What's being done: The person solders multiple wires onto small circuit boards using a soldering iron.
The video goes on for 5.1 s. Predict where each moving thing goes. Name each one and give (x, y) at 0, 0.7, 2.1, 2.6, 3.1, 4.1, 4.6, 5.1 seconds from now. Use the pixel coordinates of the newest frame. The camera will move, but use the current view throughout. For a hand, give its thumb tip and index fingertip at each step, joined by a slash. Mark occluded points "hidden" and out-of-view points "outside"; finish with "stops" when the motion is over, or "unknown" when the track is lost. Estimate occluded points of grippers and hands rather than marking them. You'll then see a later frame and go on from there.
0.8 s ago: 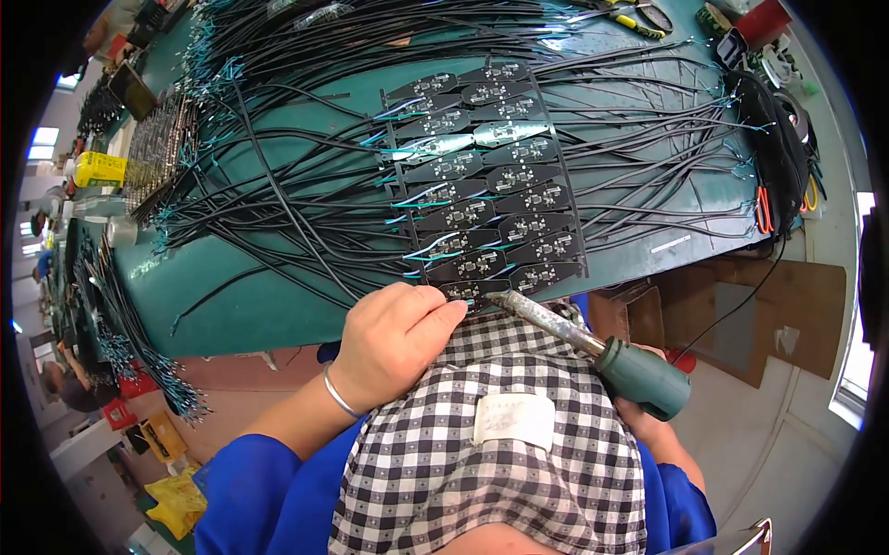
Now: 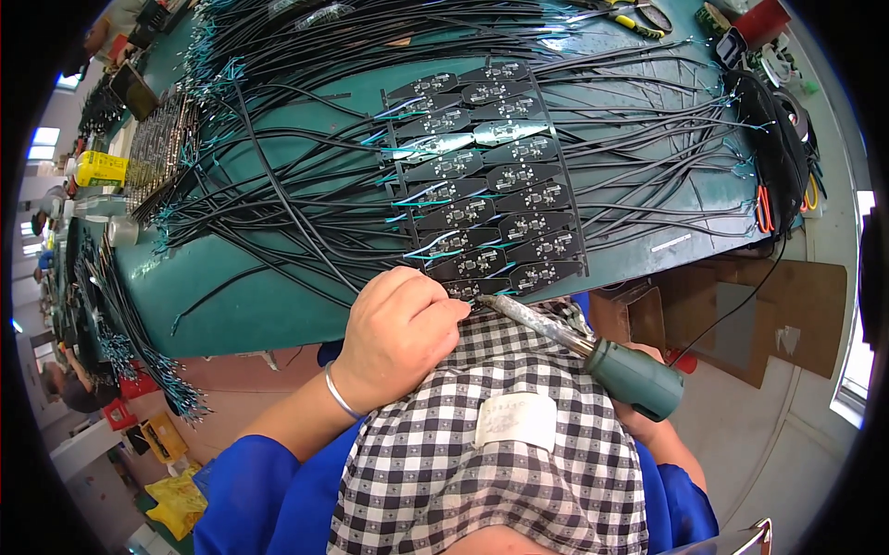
green soldering gun: (620, 369) (639, 372) (619, 361) (677, 302) (629, 149) (641, 154) (645, 152) (700, 183)
left hand: (446, 322)/(459, 310) (442, 318)/(462, 309) (454, 293)/(450, 292) (455, 289)/(446, 289) (343, 265)/(308, 264) outside outside (389, 377)/(432, 359)
right hand: (594, 394)/(600, 362) (599, 391)/(609, 360) (590, 382)/(597, 356) (647, 349)/(624, 295) (620, 180)/(603, 132) (626, 179)/(607, 138) (631, 176)/(610, 134) (691, 213)/(672, 154)

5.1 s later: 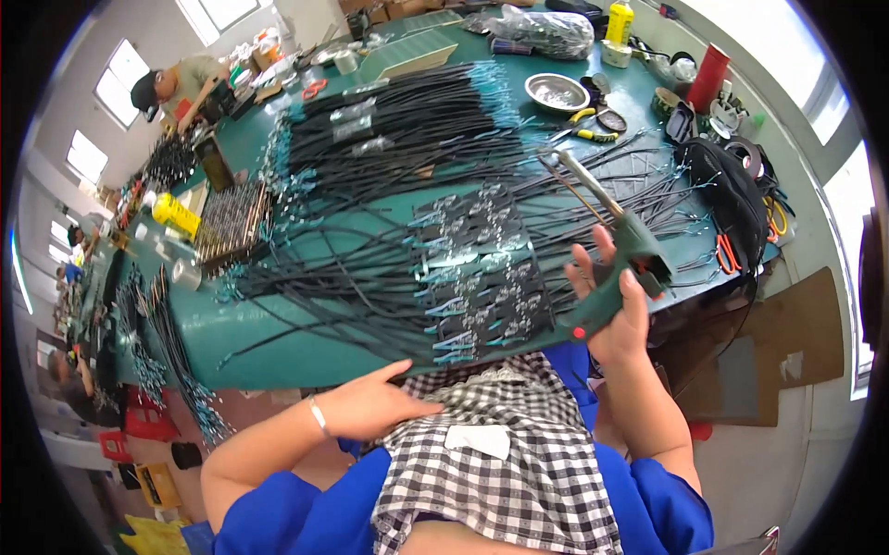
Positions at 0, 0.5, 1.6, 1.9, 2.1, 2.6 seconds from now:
green soldering gun: (635, 247) (692, 249) (683, 240) (691, 268) (689, 338) (648, 401)
small bunch of black cables with blue tips: hidden (407, 160) (317, 182) (271, 198) (366, 292) (373, 309)
left hand: (400, 422)/(436, 410) (516, 145)/(520, 135) unknown
right hand: (626, 271)/(614, 231) (687, 273)/(671, 236) (684, 264)/(659, 238) (690, 298)/(656, 272) (680, 365)/(650, 338) (619, 417)/(620, 397)

